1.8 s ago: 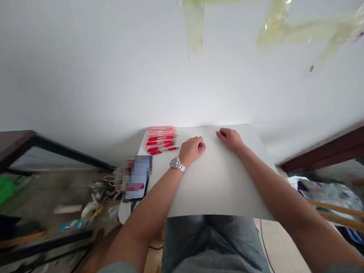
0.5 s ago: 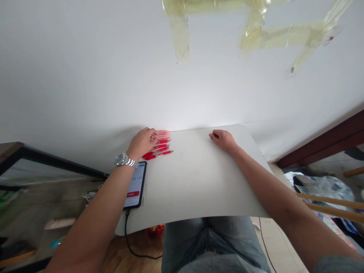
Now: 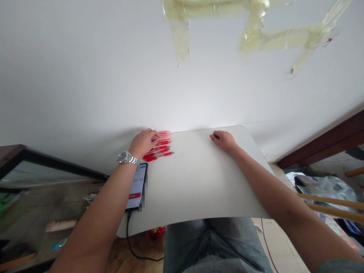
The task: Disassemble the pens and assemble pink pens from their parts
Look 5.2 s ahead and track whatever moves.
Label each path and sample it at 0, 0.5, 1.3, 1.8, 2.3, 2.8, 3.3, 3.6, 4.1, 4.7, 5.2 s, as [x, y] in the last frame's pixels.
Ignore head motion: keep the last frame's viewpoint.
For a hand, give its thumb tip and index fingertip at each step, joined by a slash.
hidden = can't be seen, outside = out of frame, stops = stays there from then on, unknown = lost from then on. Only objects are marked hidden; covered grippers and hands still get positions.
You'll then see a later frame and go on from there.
pink pen barrel: [162, 132] [162, 131] [183, 134] [197, 140] [193, 139] [190, 136] [192, 136] [192, 136] [195, 137] stops
left hand: [158, 139]/[159, 138] [160, 139]/[159, 139] [182, 136]/[183, 135] [199, 138]/[198, 138] [197, 139]/[196, 138] [195, 137]/[195, 138] [192, 135]/[195, 134] [190, 134]/[195, 134] [195, 136]/[201, 137] stops
right hand: [211, 136]/[215, 140] [212, 136]/[215, 140] [211, 136]/[215, 140] [211, 135]/[215, 140] [212, 135]/[216, 140] [203, 143]/[204, 140] [203, 146]/[202, 145] [204, 145]/[203, 144] [204, 144]/[204, 149] [204, 144]/[208, 149] [204, 144]/[203, 145]

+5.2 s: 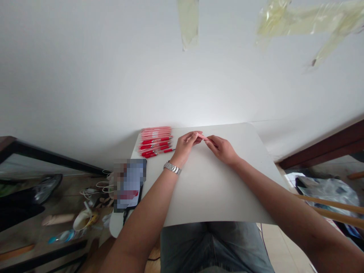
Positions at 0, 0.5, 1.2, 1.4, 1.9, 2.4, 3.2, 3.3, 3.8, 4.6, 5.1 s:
right hand: [207, 142]/[205, 144] [209, 140]/[205, 140] [208, 142]/[207, 139] [207, 141]/[205, 139] [209, 140]/[207, 140] [208, 142]/[207, 139] [209, 142]/[208, 140] [209, 142]/[208, 140] [210, 139]/[204, 134] [208, 143]/[207, 139] [208, 140]/[204, 139]

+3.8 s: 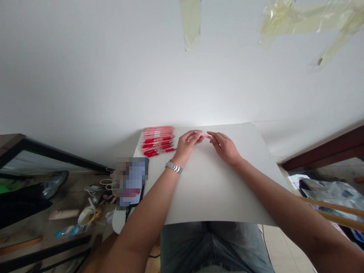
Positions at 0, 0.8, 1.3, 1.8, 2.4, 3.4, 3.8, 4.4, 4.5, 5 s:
pink pen barrel: [202, 134] [201, 135] [201, 134] [202, 135] [201, 135] [201, 135] [201, 135] [198, 134] [197, 134] [192, 133]
left hand: [200, 134]/[202, 132] [200, 134]/[202, 133] [200, 134]/[203, 133] [200, 134]/[203, 133] [200, 133]/[202, 133] [199, 133]/[202, 132] [199, 132]/[201, 133] [194, 130]/[196, 131] [193, 130]/[195, 130] [188, 128]/[191, 130]
right hand: [212, 139]/[206, 134] [209, 143]/[209, 139] [210, 140]/[206, 139] [210, 142]/[208, 140] [210, 140]/[208, 137] [212, 141]/[210, 140] stops

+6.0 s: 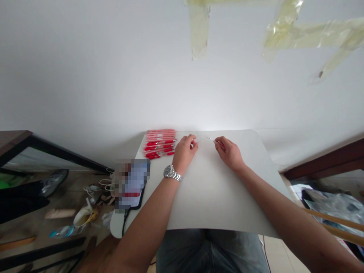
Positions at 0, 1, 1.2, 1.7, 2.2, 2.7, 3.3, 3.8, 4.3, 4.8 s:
pink pen barrel: [195, 142] [194, 146] [195, 146] hidden hidden hidden [194, 153] stops
left hand: [196, 144]/[197, 140] [197, 146]/[197, 148] [197, 147]/[198, 145] [197, 141]/[199, 138] [203, 143]/[204, 141] [203, 143]/[203, 143] [199, 140]/[196, 141] [198, 140]/[193, 138] [200, 141]/[194, 139] [200, 141]/[198, 138]

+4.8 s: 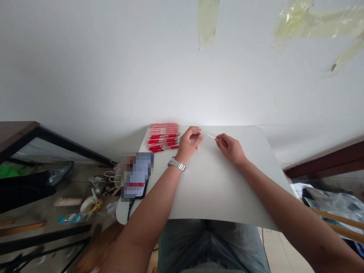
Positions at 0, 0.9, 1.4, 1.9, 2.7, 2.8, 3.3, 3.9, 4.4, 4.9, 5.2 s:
white pen refill: [212, 137] [213, 137] [213, 137] [213, 137] [213, 136] [213, 136] [211, 138] [209, 139] [206, 136] [200, 134] [198, 136]
left hand: [203, 135]/[201, 132] [196, 138]/[196, 136] [196, 140]/[196, 139] [196, 140]/[196, 139] [196, 135]/[198, 133] [198, 135]/[200, 133] [209, 140]/[210, 137] [210, 140]/[210, 140] [199, 130]/[198, 133] [193, 127]/[193, 132] [194, 128]/[193, 131]

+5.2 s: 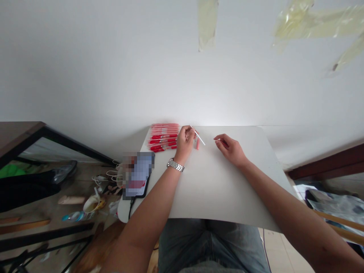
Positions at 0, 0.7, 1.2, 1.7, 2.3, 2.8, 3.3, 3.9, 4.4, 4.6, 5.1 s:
white pen refill: [198, 136] [192, 139] [192, 140] [193, 142] [193, 145] [193, 146] [193, 150] hidden hidden hidden hidden
left hand: [195, 128]/[193, 132] [193, 132]/[193, 131] [194, 135]/[193, 132] [193, 136]/[194, 134] [193, 138]/[195, 137] [193, 137]/[195, 137] [195, 135]/[196, 136] [205, 140]/[207, 138] [210, 144]/[212, 141] [210, 144]/[212, 142] [209, 141]/[209, 141]

